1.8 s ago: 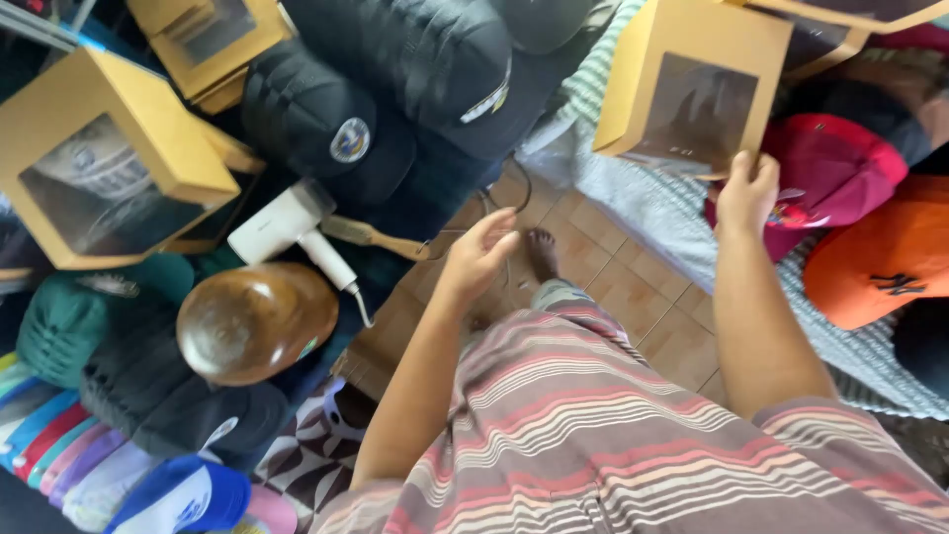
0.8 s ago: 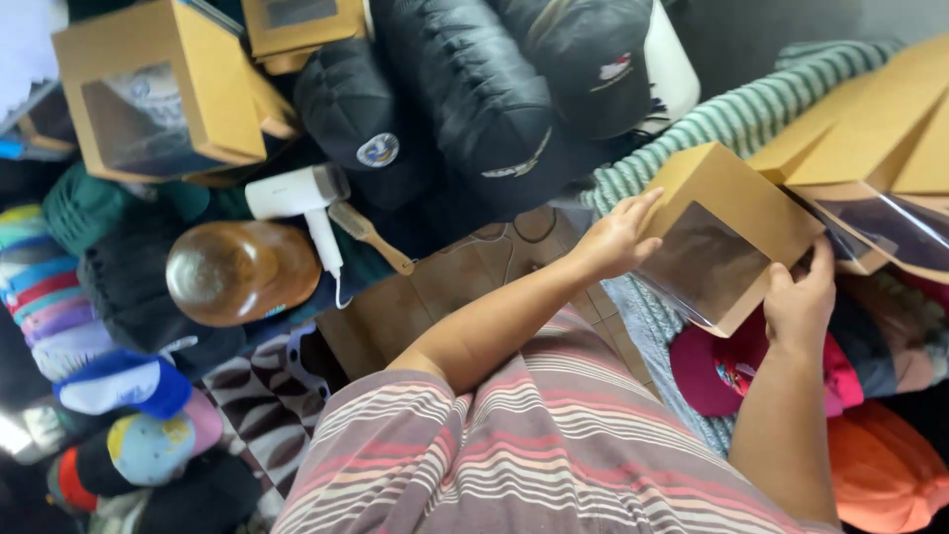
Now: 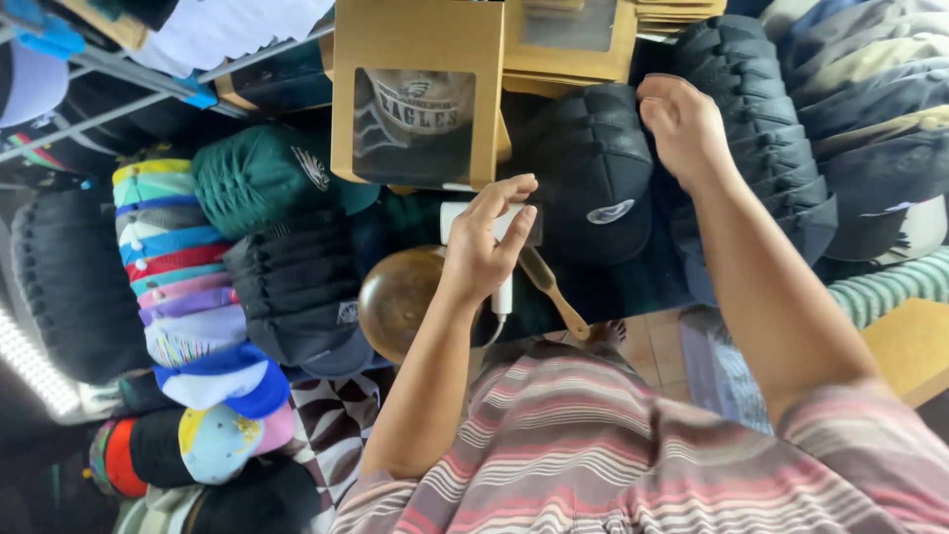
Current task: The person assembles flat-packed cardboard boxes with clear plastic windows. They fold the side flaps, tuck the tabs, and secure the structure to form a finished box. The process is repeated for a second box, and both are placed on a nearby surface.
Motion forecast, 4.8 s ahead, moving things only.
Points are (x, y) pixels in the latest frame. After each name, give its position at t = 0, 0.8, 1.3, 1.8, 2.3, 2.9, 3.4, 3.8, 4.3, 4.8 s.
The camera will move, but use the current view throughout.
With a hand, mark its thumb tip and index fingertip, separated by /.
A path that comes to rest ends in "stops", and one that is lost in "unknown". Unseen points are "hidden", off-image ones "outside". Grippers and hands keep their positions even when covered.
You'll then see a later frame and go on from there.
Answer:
cardboard box with clear window: (571, 33) (573, 24) (604, 4) (679, 157) (810, 263) (711, 347) outside outside outside (406, 516)
left hand: (529, 212)/(533, 184) (515, 132)/(522, 96) (514, 122)/(524, 85) (552, 140)/(514, 100) (662, 228)/(599, 176) (585, 411)/(521, 292) outside/(333, 476) outside/(42, 521) outside outside/(130, 467)
right hand: (651, 105)/(638, 92) (623, 46)/(635, 52) (661, 25)/(652, 35) (790, 176)/(794, 182) (887, 374)/(868, 372) (796, 361)/(870, 221) (561, 527)/(585, 525) (538, 457)/(600, 299) (539, 483)/(558, 300) (569, 444)/(564, 303)

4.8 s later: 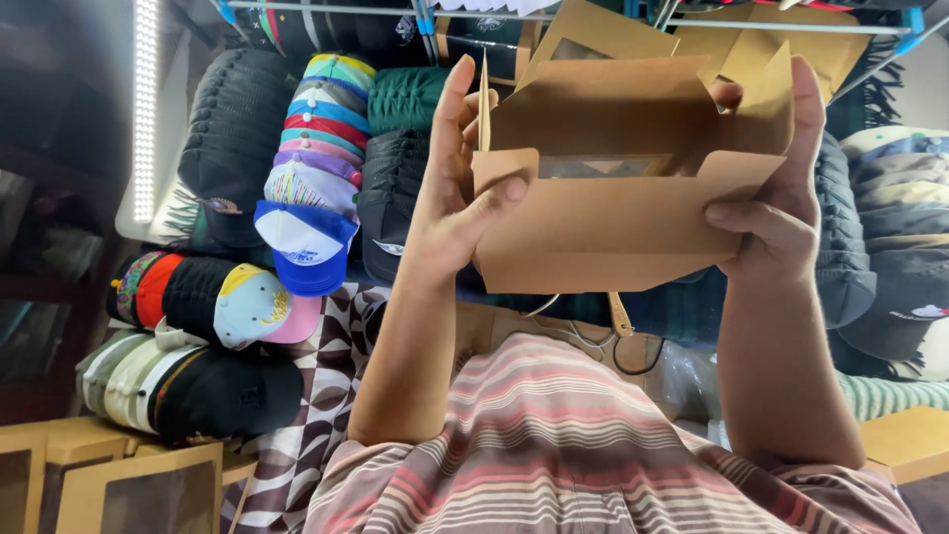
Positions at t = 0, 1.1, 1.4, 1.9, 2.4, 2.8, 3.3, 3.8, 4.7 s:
cardboard box with clear window: (626, 175) (610, 154) (621, 182) (589, 223) (549, 218) (559, 230) (538, 245) (520, 239) (500, 226)
left hand: (516, 182)/(465, 64) (483, 173)/(450, 54) (506, 168)/(455, 45) (450, 88)/(443, 85) (466, 114)/(449, 109) (485, 122)/(479, 106) (544, 216)/(530, 167) (503, 165)/(488, 142) (426, 205)/(426, 143)
right hand: (721, 220)/(793, 64) (751, 138)/(844, 63) (795, 128)/(790, 87) unknown

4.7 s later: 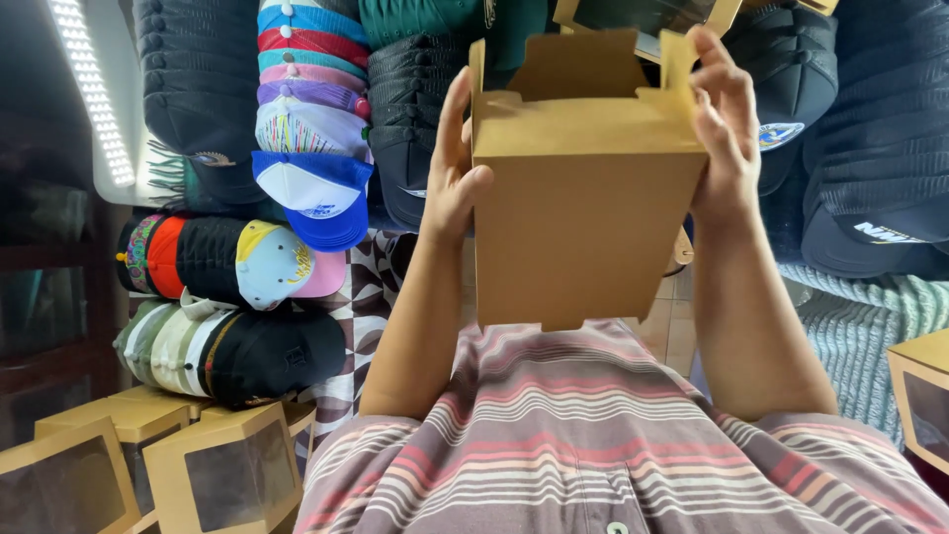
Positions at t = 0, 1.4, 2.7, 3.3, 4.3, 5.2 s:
cardboard box with clear window: (581, 190) (841, 237) (772, 164) (748, 132) (799, 188) (792, 212)
left hand: (485, 173)/(467, 76) (704, 414)/(747, 233) (614, 283)/(673, 167) (596, 268)/(654, 141) (643, 279)/(717, 141) (722, 231)/(726, 88)
right hand: (696, 124)/(700, 95) outside (903, 251)/(820, 129) (845, 236)/(808, 121) (927, 281)/outside (882, 244)/(814, 162)

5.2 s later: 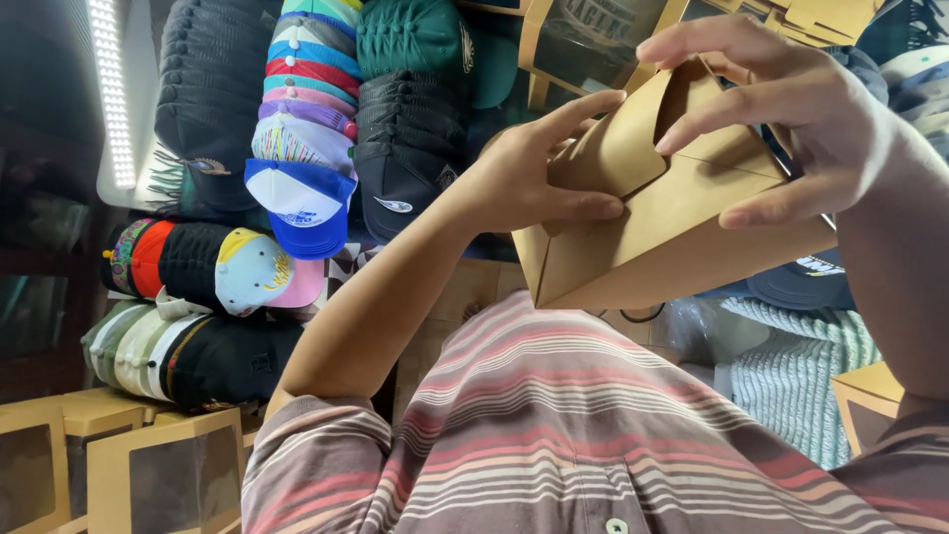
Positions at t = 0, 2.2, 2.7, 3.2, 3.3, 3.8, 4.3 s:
cardboard box with clear window: (667, 193) (703, 157) (705, 188) (558, 147) (525, 133) (536, 89) (624, 119)
left hand: (618, 211)/(618, 99) (609, 173)/(633, 87) (629, 303)/(633, 114) (426, 209)/(443, 180) (408, 206)/(418, 183) (500, 207)/(503, 151) (412, 131)/(416, 76)

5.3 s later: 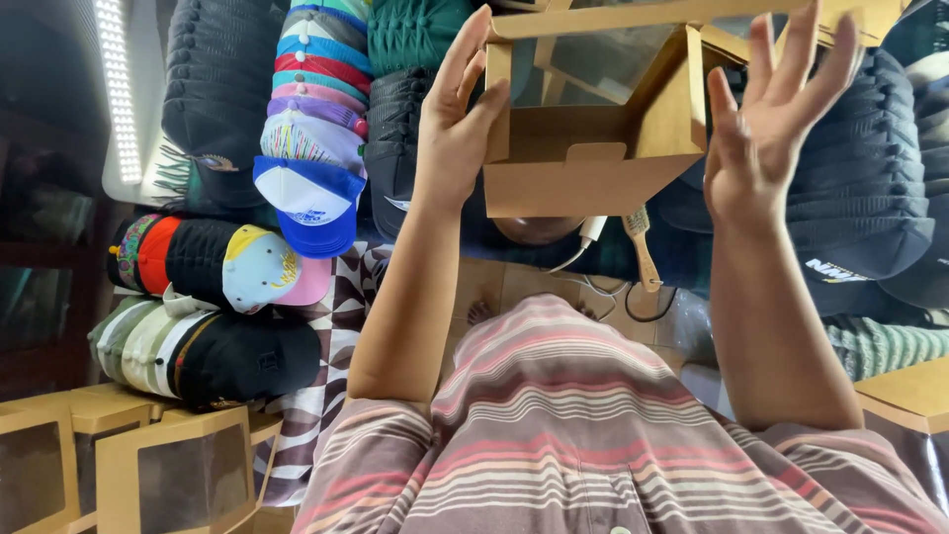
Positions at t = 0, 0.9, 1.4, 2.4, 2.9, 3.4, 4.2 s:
left hand: (507, 83)/(482, 17) (528, 164)/(533, 134) (533, 193)/(522, 162) (555, 186)/(543, 152) (558, 183)/(546, 147) (556, 172)/(551, 154) (546, 174)/(552, 160)
right hand: (715, 96)/(849, 28) (712, 128)/(744, 83) (685, 141)/(681, 129) (617, 172)/(625, 156) (622, 174)/(624, 157) (615, 169)/(629, 144) (624, 171)/(619, 151)

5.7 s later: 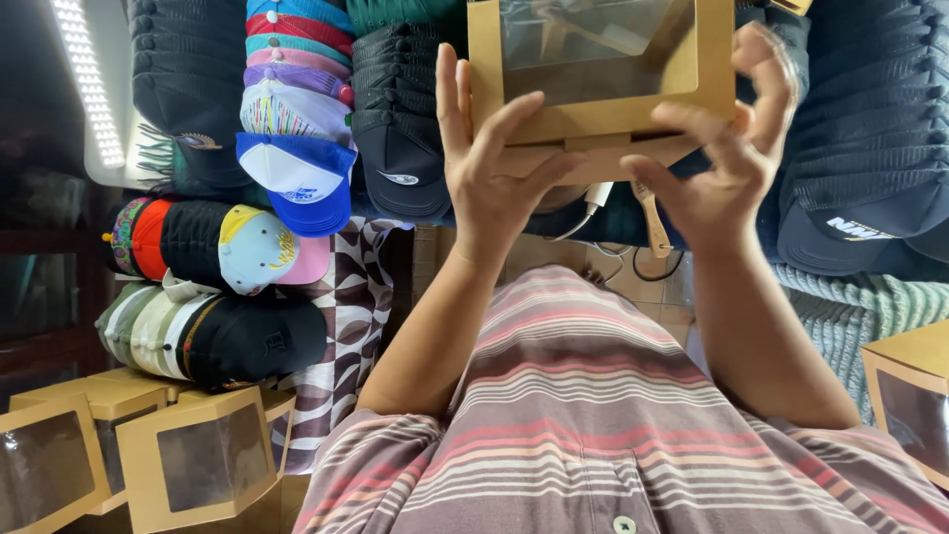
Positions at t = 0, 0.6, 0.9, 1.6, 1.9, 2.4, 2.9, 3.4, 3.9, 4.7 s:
cardboard box with clear window: (601, 82) (614, 87) (602, 86) (594, 97) (644, 94) outside outside outside outside outside
left hand: (581, 151)/(540, 100) (582, 139)/(554, 113) (574, 144)/(546, 121) (542, 171)/(510, 129) (567, 158)/(561, 128) (897, 340)/outside outside (887, 390)/(944, 342) (886, 399)/(935, 363) (882, 385)/(917, 353)
right hand: (629, 159)/(658, 116) (633, 156)/(683, 111) (633, 155)/(668, 122) (595, 181)/(640, 136) (721, 174)/(752, 137) outside outside outside (930, 495)/outside (932, 510)/outside

